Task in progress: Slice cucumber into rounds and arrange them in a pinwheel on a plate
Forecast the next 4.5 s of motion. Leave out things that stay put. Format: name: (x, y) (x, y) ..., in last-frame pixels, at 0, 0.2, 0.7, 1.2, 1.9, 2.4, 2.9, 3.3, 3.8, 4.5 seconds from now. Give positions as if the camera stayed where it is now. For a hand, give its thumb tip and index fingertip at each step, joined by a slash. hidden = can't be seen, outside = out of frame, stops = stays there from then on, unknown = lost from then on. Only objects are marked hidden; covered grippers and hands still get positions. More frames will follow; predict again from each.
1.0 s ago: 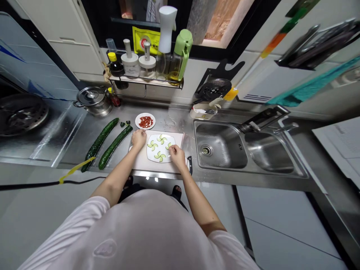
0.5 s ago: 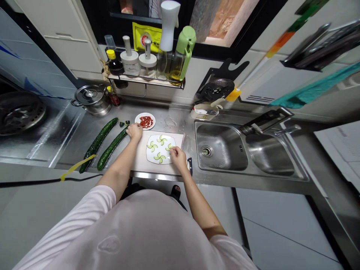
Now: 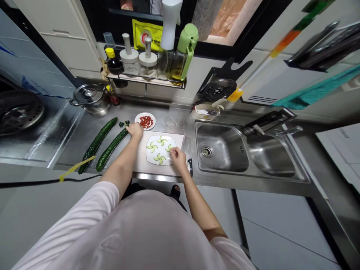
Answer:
small red chili slice: hidden hidden (144, 125) (156, 129) (151, 131) (142, 132) (151, 131) (153, 134) (163, 136) (162, 140)
left hand: (141, 126)/(139, 126) (140, 125)/(139, 126) (146, 124)/(146, 124) (156, 129)/(154, 129) (150, 131)/(149, 131) (143, 131)/(142, 132) (151, 133)/(149, 133) (153, 134)/(151, 134) (153, 135)/(152, 134) (159, 139)/(159, 138)
right hand: (172, 151)/(170, 152) (172, 151)/(170, 152) (170, 147)/(169, 149) (162, 131)/(160, 131) (154, 131)/(152, 132) (151, 124)/(150, 121) (153, 132)/(152, 131) (155, 133)/(154, 134) (164, 135)/(163, 136) (164, 140)/(163, 141)

